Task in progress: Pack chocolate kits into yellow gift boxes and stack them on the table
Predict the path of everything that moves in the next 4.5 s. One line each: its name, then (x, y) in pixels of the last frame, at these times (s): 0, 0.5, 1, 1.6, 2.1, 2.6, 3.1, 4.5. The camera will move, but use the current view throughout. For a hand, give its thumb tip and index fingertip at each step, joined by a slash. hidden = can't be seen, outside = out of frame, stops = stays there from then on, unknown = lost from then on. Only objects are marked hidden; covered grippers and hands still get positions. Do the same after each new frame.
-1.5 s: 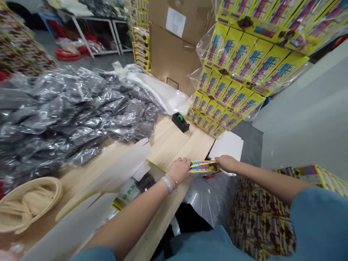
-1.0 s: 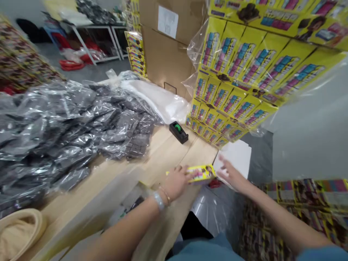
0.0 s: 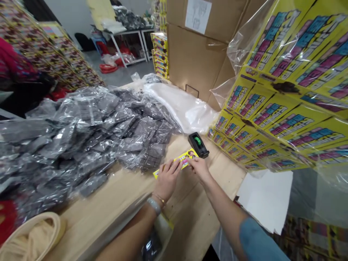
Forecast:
yellow chocolate kit box: (153, 236) (153, 236) (153, 236) (153, 236) (181, 226) (192, 220) (204, 226) (189, 213)
left hand: (175, 172)/(183, 164) (164, 174)/(174, 163) (167, 179)/(171, 172) (158, 205)/(161, 184) outside/(132, 243) (172, 238)/(170, 218) outside/(176, 246) (162, 258)/(161, 232)
right hand: (188, 158)/(191, 167) (203, 152)/(202, 151) (212, 161)/(212, 162) (180, 185)/(179, 186) (204, 211)/(204, 204) (216, 229)/(207, 207) (209, 221)/(202, 206) (210, 223)/(198, 211)

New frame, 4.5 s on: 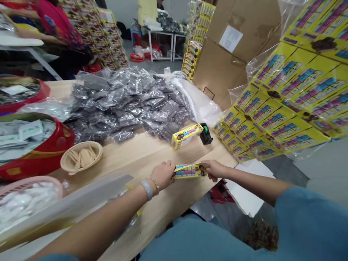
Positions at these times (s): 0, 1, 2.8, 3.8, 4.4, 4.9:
yellow chocolate kit box: (187, 135) (157, 141) (162, 130) stops
yellow chocolate kit box: (190, 172) (172, 147) (165, 138) (169, 136) stops
left hand: (172, 180)/(174, 168) (170, 153)/(174, 140) (163, 142)/(164, 129) (167, 142)/(167, 132) (159, 146)/(160, 140) (152, 145)/(157, 141)
right hand: (206, 172)/(198, 167) (167, 134)/(170, 136) (208, 135)/(208, 135) (183, 145)/(183, 150) (207, 136)/(208, 138) (163, 142)/(164, 148)

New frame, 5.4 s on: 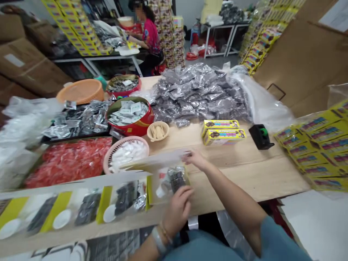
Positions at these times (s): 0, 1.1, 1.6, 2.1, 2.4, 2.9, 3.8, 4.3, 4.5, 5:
yellow chocolate kit box: (170, 178) (201, 196) (206, 203) (213, 213) (207, 194) (219, 193) (223, 195) (215, 195) (216, 191) (210, 194)
left hand: (185, 202)/(196, 192) (181, 209)/(183, 190) unknown
right hand: (188, 163)/(188, 158) (227, 202)/(219, 185) unknown

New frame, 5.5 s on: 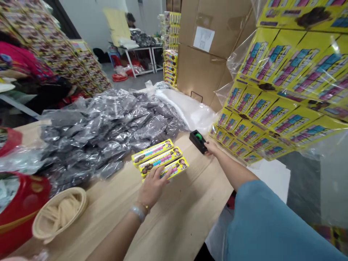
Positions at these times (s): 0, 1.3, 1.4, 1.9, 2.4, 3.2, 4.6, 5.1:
yellow chocolate kit box: outside outside outside outside outside outside (194, 255) outside
left hand: (167, 178)/(172, 169) (153, 192)/(154, 176) (152, 192)/(155, 176) (140, 195)/(150, 184) outside unknown
right hand: (204, 142)/(203, 143) (201, 142)/(202, 143) (202, 144)/(203, 146) (161, 190)/(164, 197) outside/(95, 260) outside (202, 228)/(198, 208) outside

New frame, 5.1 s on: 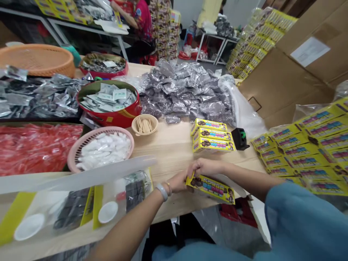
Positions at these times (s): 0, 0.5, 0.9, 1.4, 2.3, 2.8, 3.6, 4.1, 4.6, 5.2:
yellow chocolate kit box: (211, 188) (211, 192) (217, 190) (214, 180) (214, 185) (221, 153) (221, 151) (219, 152) (220, 152) (220, 156)
left hand: (194, 194)/(200, 174) (193, 193)/(199, 175) (197, 193)/(203, 178) (195, 184)/(197, 174) (202, 189)/(213, 176) (215, 159)/(222, 155) (215, 155)/(221, 153) (206, 160)/(210, 154) (207, 165)/(211, 154) (197, 160)/(206, 157)
right hand: (193, 176)/(187, 181) (197, 173)/(191, 180) (206, 183)/(197, 171) (234, 187)/(225, 183) (222, 202)/(220, 183) (254, 145)/(257, 142) (233, 155)/(232, 161) (248, 151)/(246, 149) (243, 143)/(243, 144) (214, 157)/(214, 165)

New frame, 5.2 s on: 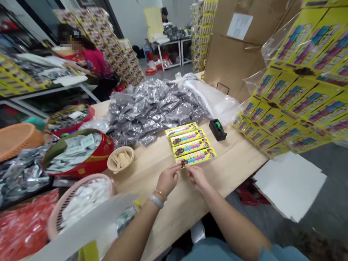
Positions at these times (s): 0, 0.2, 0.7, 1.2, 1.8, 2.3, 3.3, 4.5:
yellow chocolate kit box: (117, 221) (117, 221) (130, 238) (146, 234) (166, 243) (151, 243) (149, 252) (156, 231)
left hand: (175, 173)/(183, 165) (171, 188)/(179, 175) outside/(84, 257) (103, 230)/(108, 218) outside/(143, 244) outside/(131, 250) outside/(130, 245) (135, 257)/(148, 223)
right hand: (187, 164)/(191, 171) (188, 178)/(189, 186) (153, 204)/(158, 199) (169, 207)/(167, 216) (197, 225)/(180, 219) (158, 221)/(163, 211) (130, 250)/(119, 238) (181, 233)/(172, 216)

